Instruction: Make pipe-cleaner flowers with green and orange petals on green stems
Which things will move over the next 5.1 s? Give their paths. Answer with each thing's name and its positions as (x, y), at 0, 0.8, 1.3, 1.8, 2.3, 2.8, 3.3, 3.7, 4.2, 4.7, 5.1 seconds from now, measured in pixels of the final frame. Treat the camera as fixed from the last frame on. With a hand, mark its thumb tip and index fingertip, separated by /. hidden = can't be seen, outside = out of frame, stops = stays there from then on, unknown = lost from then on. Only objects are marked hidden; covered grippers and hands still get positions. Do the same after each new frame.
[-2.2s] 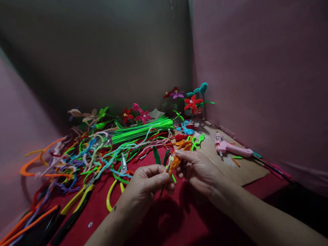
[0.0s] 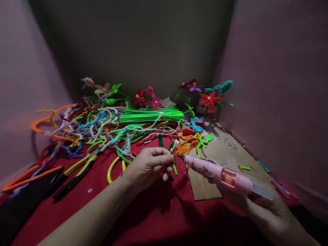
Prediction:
pink hot glue gun: (227, 178) (228, 178) (228, 178) (232, 154) (236, 155) (245, 159) stops
green stem with cream stamens: (171, 154) (171, 155) (171, 155) (164, 150) (166, 148) (168, 155) (171, 155) (172, 157) (177, 163) stops
orange pipe-cleaner petal: (182, 150) (182, 150) (182, 150) (178, 142) (180, 143) (185, 154) (196, 162) (201, 153) (192, 159) (194, 161) (195, 161)
left hand: (176, 159)/(172, 163) (175, 159)/(172, 163) (175, 159)/(172, 163) (169, 152)/(170, 153) (171, 153)/(172, 156) (173, 159)/(175, 162) (175, 159)/(174, 163) (177, 162)/(174, 166) (179, 169)/(175, 174) stops
right hand: (228, 196)/(216, 168) (229, 195)/(217, 167) (228, 198)/(213, 169) (243, 165)/(235, 148) (241, 158)/(235, 148) (187, 159)/(186, 144) (188, 165)/(187, 163) (197, 158)/(198, 156) (185, 164)/(185, 162) (187, 163)/(187, 163) (188, 162)/(188, 162)

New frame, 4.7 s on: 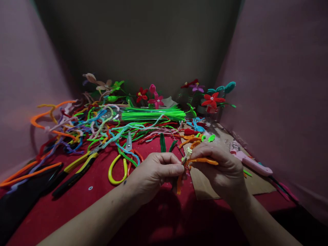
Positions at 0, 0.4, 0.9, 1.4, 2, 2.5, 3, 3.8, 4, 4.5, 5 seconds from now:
green stem with cream stamens: (182, 162) (183, 163) (184, 163) (183, 163) (185, 169) (186, 171) (184, 166) (173, 151) (171, 151) (170, 149) (174, 152)
orange pipe-cleaner petal: (200, 161) (200, 161) (201, 160) (200, 161) (202, 162) (202, 165) (197, 157) (169, 132) (167, 130) (166, 131) (170, 137)
orange pipe-cleaner petal: (196, 145) (196, 145) (196, 145) (196, 145) (196, 145) (196, 145) (196, 145) (196, 145) (196, 145) (198, 146) (203, 147)
left hand: (186, 169)/(182, 174) (186, 170)/(182, 173) (186, 173)/(183, 174) (186, 172)/(182, 173) (186, 179)/(185, 181) (184, 183)/(186, 183) (186, 172)/(189, 180) (178, 155)/(177, 160) (175, 151)/(174, 155) (174, 150)/(174, 154) (179, 158)/(182, 158)
right hand: (192, 162)/(193, 161) (194, 161)/(194, 161) (194, 161)/(195, 161) (193, 162)/(193, 160) (189, 172)/(188, 166) (187, 176)/(187, 173) (187, 169)/(187, 165) (207, 138)/(203, 138) (204, 140)/(200, 141) (202, 140)/(198, 142) (209, 141)/(205, 140)

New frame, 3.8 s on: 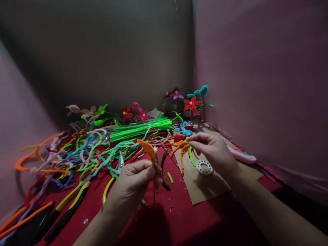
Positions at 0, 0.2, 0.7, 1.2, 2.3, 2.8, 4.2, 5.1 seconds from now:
pink hot glue gun: (237, 154) (237, 154) (237, 154) (237, 154) (231, 146) (229, 183) (227, 184) (222, 151)
green stem with cream stamens: (155, 166) (154, 165) (155, 164) (159, 166) (167, 173) (168, 180) (169, 182) (164, 179)
orange pipe-cleaner petal: (149, 149) (148, 147) (148, 147) (153, 152) (163, 159) (167, 159) (171, 163) (162, 156)
orange pipe-cleaner petal: (184, 150) (184, 150) (187, 151) (183, 154) (178, 160) (178, 161) (181, 167) (173, 158)
left hand: (158, 169)/(160, 174) (157, 166)/(159, 168) (158, 164)/(159, 167) (164, 170)/(168, 169) (169, 176)/(172, 176) (172, 175)/(175, 183) (173, 179)/(175, 189) (169, 171)/(172, 177)
right hand: (187, 144)/(185, 144) (190, 144)/(187, 146) (189, 145)/(186, 148) (189, 147)/(184, 147) (234, 153)/(230, 144) (235, 199)/(220, 174) (232, 209)/(212, 180) unknown

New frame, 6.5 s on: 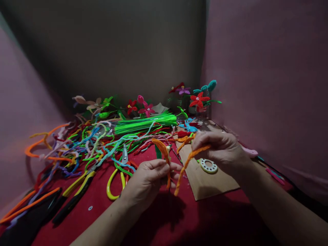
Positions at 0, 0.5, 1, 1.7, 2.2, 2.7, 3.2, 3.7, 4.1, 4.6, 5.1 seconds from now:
green stem with cream stamens: (168, 164) (175, 171) (176, 171) (176, 172) (174, 169) (177, 172) (178, 174) (180, 184) (181, 176) (178, 166) (178, 168)
orange pipe-cleaner petal: (162, 148) (170, 154) (171, 155) (171, 156) (169, 152) (173, 156) (174, 161) (171, 169) (175, 156) (175, 142) (176, 143)
orange pipe-cleaner petal: (195, 152) (186, 159) (187, 160) (186, 161) (185, 163) (188, 162) (191, 163) (195, 178) (194, 175) (184, 165) (182, 164)
left hand: (172, 166)/(178, 168) (178, 173)/(185, 178) (180, 174)/(186, 180) (180, 178)/(186, 183) (177, 172)/(183, 175) (179, 176)/(185, 181) (179, 181)/(186, 184) (181, 193)/(185, 202) (182, 186)/(188, 187) (178, 170)/(177, 170) (177, 170)/(176, 176)
right hand: (193, 155)/(195, 152) (184, 163)/(184, 161) (186, 160)/(185, 163) (186, 161)/(183, 162) (188, 164)/(188, 165) (187, 162)/(185, 164) (181, 179)/(180, 170) (182, 193)/(177, 185) (183, 178)/(182, 177) (178, 167)/(177, 169) (177, 166)/(181, 174)

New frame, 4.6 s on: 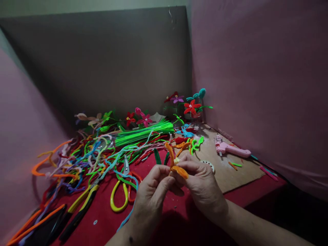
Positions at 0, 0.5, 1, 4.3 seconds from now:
pink hot glue gun: (230, 149) (230, 149) (230, 149) (223, 172)
green stem with cream stamens: (174, 172) (174, 174) (146, 156) (173, 173)
orange pipe-cleaner petal: (170, 150) (171, 151) (141, 132) (167, 150)
orange pipe-cleaner petal: (179, 171) (178, 170) (137, 142) (172, 168)
orange pipe-cleaner petal: (182, 146) (182, 146) (182, 146) (185, 157)
left hand: (174, 175)/(174, 176) (174, 175)/(173, 182) (151, 152)/(150, 159) (176, 172)/(178, 173)
right hand: (173, 173)/(172, 175) (172, 172)/(176, 179) (191, 137)/(188, 136) (229, 187)/(209, 168)

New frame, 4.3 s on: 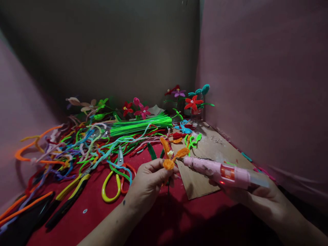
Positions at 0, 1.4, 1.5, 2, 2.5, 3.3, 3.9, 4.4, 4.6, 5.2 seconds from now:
pink hot glue gun: (224, 173) (223, 172) (224, 172) (230, 177) (217, 148) (231, 153) stops
green stem with cream stamens: (170, 169) (170, 169) (170, 168) (168, 169) (165, 165) (165, 169) (173, 173) (175, 175) stops
orange pipe-cleaner petal: (165, 145) (165, 146) (165, 145) (163, 145) (159, 143) (164, 147) (173, 151) (175, 153) stops
orange pipe-cleaner petal: (169, 164) (168, 165) (168, 164) (166, 163) (157, 159) (154, 161) (162, 167) (164, 170) stops
orange pipe-cleaner petal: (181, 153) (181, 154) (181, 153) (180, 152) (178, 151) (185, 158) (189, 160) (191, 165) stops
left hand: (173, 169)/(175, 169) (174, 169)/(176, 171) (173, 168)/(176, 169) (172, 168)/(174, 170) (168, 166)/(168, 165) (169, 171)/(173, 175) (177, 176)/(179, 179) (179, 180)/(182, 184) (180, 181)/(183, 184) (181, 183)/(183, 186)
right hand: (227, 188)/(209, 167) (227, 195)/(209, 168) (228, 194)/(209, 169) (232, 191)/(215, 173) (224, 153)/(217, 147) (180, 167)/(180, 153) (187, 164)/(187, 163) (184, 169)/(185, 166) (183, 169)/(184, 167) (181, 170)/(184, 167)

